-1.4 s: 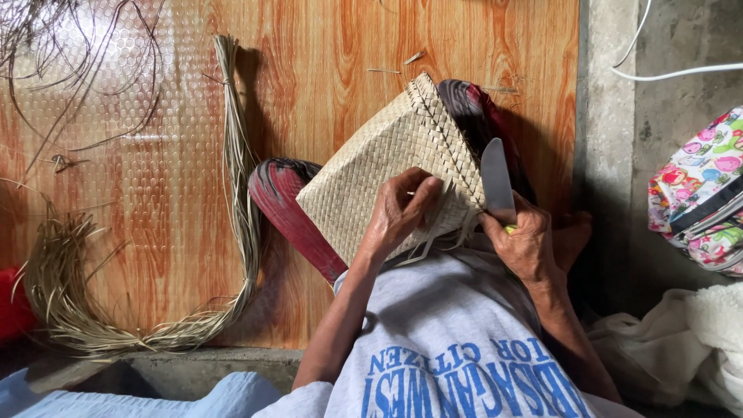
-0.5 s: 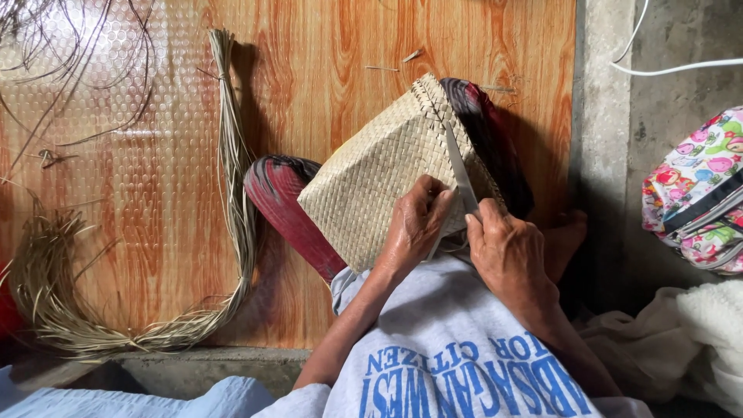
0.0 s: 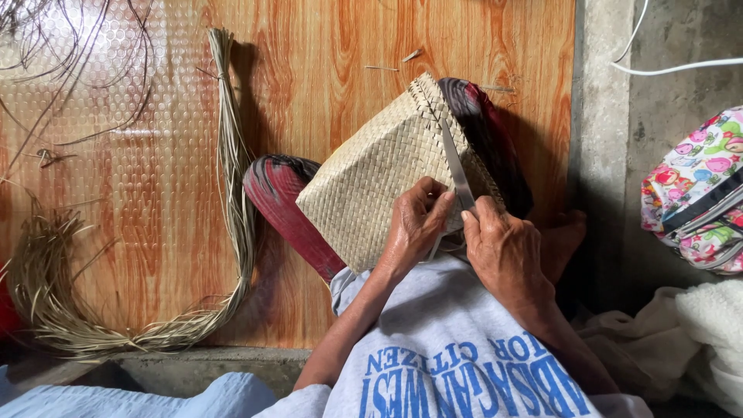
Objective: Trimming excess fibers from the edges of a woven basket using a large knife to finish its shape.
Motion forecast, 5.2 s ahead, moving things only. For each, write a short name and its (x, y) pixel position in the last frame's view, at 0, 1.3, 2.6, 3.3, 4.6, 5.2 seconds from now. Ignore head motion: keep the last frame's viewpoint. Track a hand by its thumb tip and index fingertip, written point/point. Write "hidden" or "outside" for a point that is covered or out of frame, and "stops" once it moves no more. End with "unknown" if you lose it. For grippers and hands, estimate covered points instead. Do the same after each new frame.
large knife with yellow-green handle: (469, 207) (467, 206) (509, 200) (496, 202) (495, 208) (496, 212)
thin straw fiber offcuts: (433, 246) (435, 247) hidden hidden (463, 257) (425, 293)
left hand: (451, 193)/(451, 202) (454, 196)/(455, 207) (446, 204)/(442, 205) (438, 212)/(436, 212) (451, 225)/(436, 214) (445, 225)/(436, 215)
right hand: (464, 215)/(477, 221) (462, 214)/(476, 222) (488, 213)/(502, 221) (472, 215)/(484, 214) stops

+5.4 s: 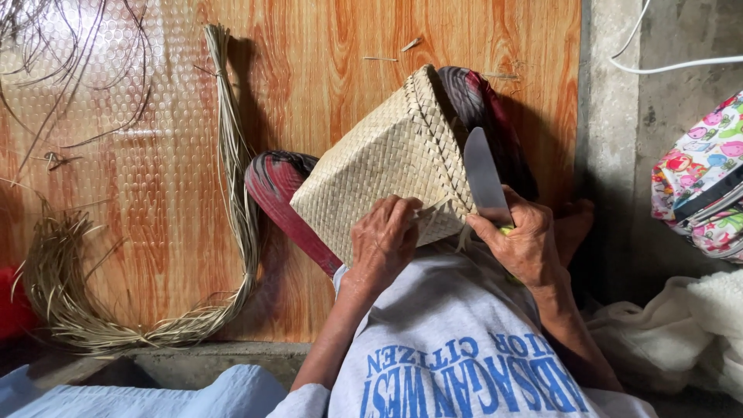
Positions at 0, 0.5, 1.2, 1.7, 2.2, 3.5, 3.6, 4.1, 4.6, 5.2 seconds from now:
large knife with yellow-green handle: (496, 212) (496, 210) (497, 212) (500, 212) (503, 216) (468, 208) (468, 208) (466, 209) (484, 211) (503, 179)
thin straw fiber offcuts: (427, 211) (434, 241) (419, 212) (419, 271) (412, 259) (426, 263) (425, 263) (419, 258) hidden hidden
left hand: (417, 221)/(421, 210) (438, 218)/(443, 212) (424, 212)/(421, 210) (444, 205)/(444, 209) (451, 226)/(444, 213) (450, 200)/(450, 211) (449, 200)/(448, 212) (448, 195)/(445, 206) (403, 167)/(404, 170) (441, 203)/(435, 180)
right hand: (466, 217)/(480, 214) (470, 216)/(482, 216) (469, 218)/(483, 216) (474, 218)/(486, 216) (476, 220)/(490, 222) (467, 218)/(478, 226) (466, 218)/(476, 226) (466, 218)/(477, 228) (484, 224)/(498, 232) (481, 188)/(491, 180)

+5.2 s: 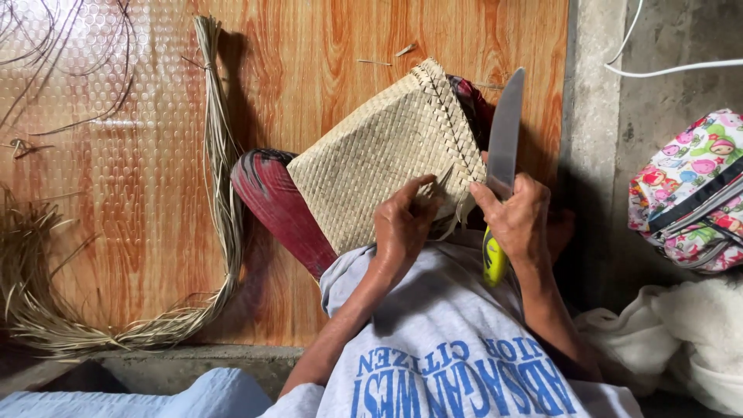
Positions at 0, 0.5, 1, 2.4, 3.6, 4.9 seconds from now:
woven straw basket: (388, 159) (384, 159) (381, 161) (388, 164) (385, 152) (387, 140)
large knife with yellow-green handle: (500, 180) (494, 191) (492, 199) (466, 215) (487, 186) (431, 235)
thin straw fiber offcuts: hidden (443, 235) (402, 241) (431, 250) (337, 257) (432, 78)
left hand: (438, 202)/(433, 178) (435, 201)/(425, 196) (447, 187)/(444, 203) (443, 186)/(448, 197) (275, 210)/(288, 214) (435, 146)/(420, 154)
right hand: (478, 188)/(488, 181) (467, 195)/(484, 189) (471, 203)/(487, 200) (462, 231)/(476, 236) (442, 188)/(454, 172) (423, 221)/(400, 219)

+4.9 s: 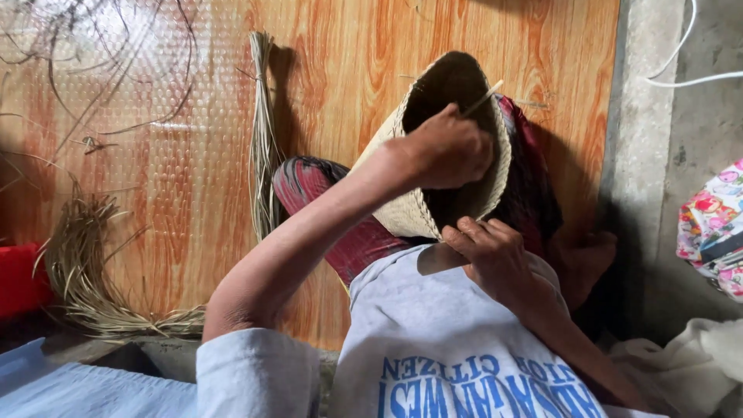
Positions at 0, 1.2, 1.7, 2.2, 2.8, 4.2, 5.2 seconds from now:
woven straw basket: (432, 157) (417, 168) (418, 171) (417, 172) (420, 174) (420, 177) (420, 197)
large knife with yellow-green handle: (470, 252) (561, 204) (530, 206) (529, 206) (547, 223) (532, 239) (524, 270)
left hand: (479, 165)/(463, 171) (412, 223)/(427, 155) (418, 175)/(428, 108) (430, 187)/(423, 126) (456, 217)/(432, 127) (451, 197)/(442, 139) (469, 161)/(467, 119)
right hand: (462, 238)/(440, 234) (536, 187)/(523, 158) (502, 210)/(508, 215) (496, 207)/(507, 218) (508, 213)/(513, 183) (503, 227)/(491, 215) (492, 260)/(479, 249)

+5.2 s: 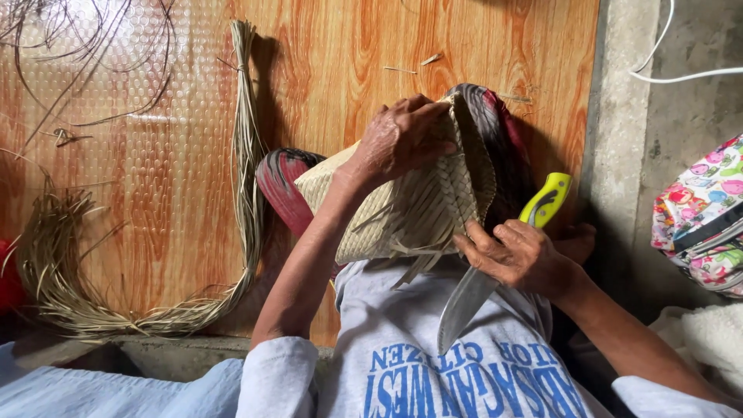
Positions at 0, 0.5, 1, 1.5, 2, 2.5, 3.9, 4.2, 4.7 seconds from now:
large knife with yellow-green handle: (503, 255) (503, 248) (523, 253) (531, 214) (512, 210) (520, 221) (514, 216) (519, 221) (519, 224)
left hand: (450, 149)/(447, 107) (446, 152)/(436, 151) (434, 126)/(429, 116) (436, 116)/(429, 105) (437, 139)/(437, 141) (401, 118)/(417, 132) (418, 155)/(416, 152) (375, 162)/(374, 138) (285, 190)/(260, 181)
right hand: (472, 246)/(459, 236) (473, 236)/(464, 230) (499, 235)/(488, 216) (498, 217)/(503, 202) (479, 221)/(487, 194) (485, 229)/(496, 217) (483, 219)/(492, 196) (486, 225)/(497, 200) (485, 225)/(499, 201)

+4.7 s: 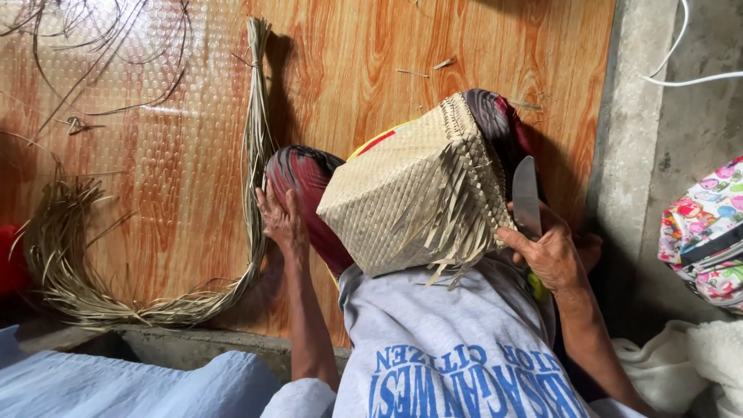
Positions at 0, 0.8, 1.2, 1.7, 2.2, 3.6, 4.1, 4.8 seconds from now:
woven straw basket: (413, 189) (414, 187) (412, 188) (417, 186) (414, 190) (395, 153) stops
large knife with yellow-green handle: (529, 232) (527, 230) (523, 231) (525, 232) (523, 234) (516, 203) (509, 208) (506, 210)
left hand: (295, 189)/(271, 179) (300, 287)/(298, 269) (335, 173)/(338, 149) (399, 172)/(399, 153) (413, 175)/(404, 170) (419, 196)/(416, 179) (455, 208)/(434, 202) (456, 197)/(450, 210)
right hand: (495, 232)/(510, 208) (498, 230)/(509, 218) (493, 229)/(506, 231) (494, 225)/(506, 231) (491, 226)/(504, 231) (491, 194)/(491, 180) (482, 194)/(486, 181) (482, 198)/(486, 193)

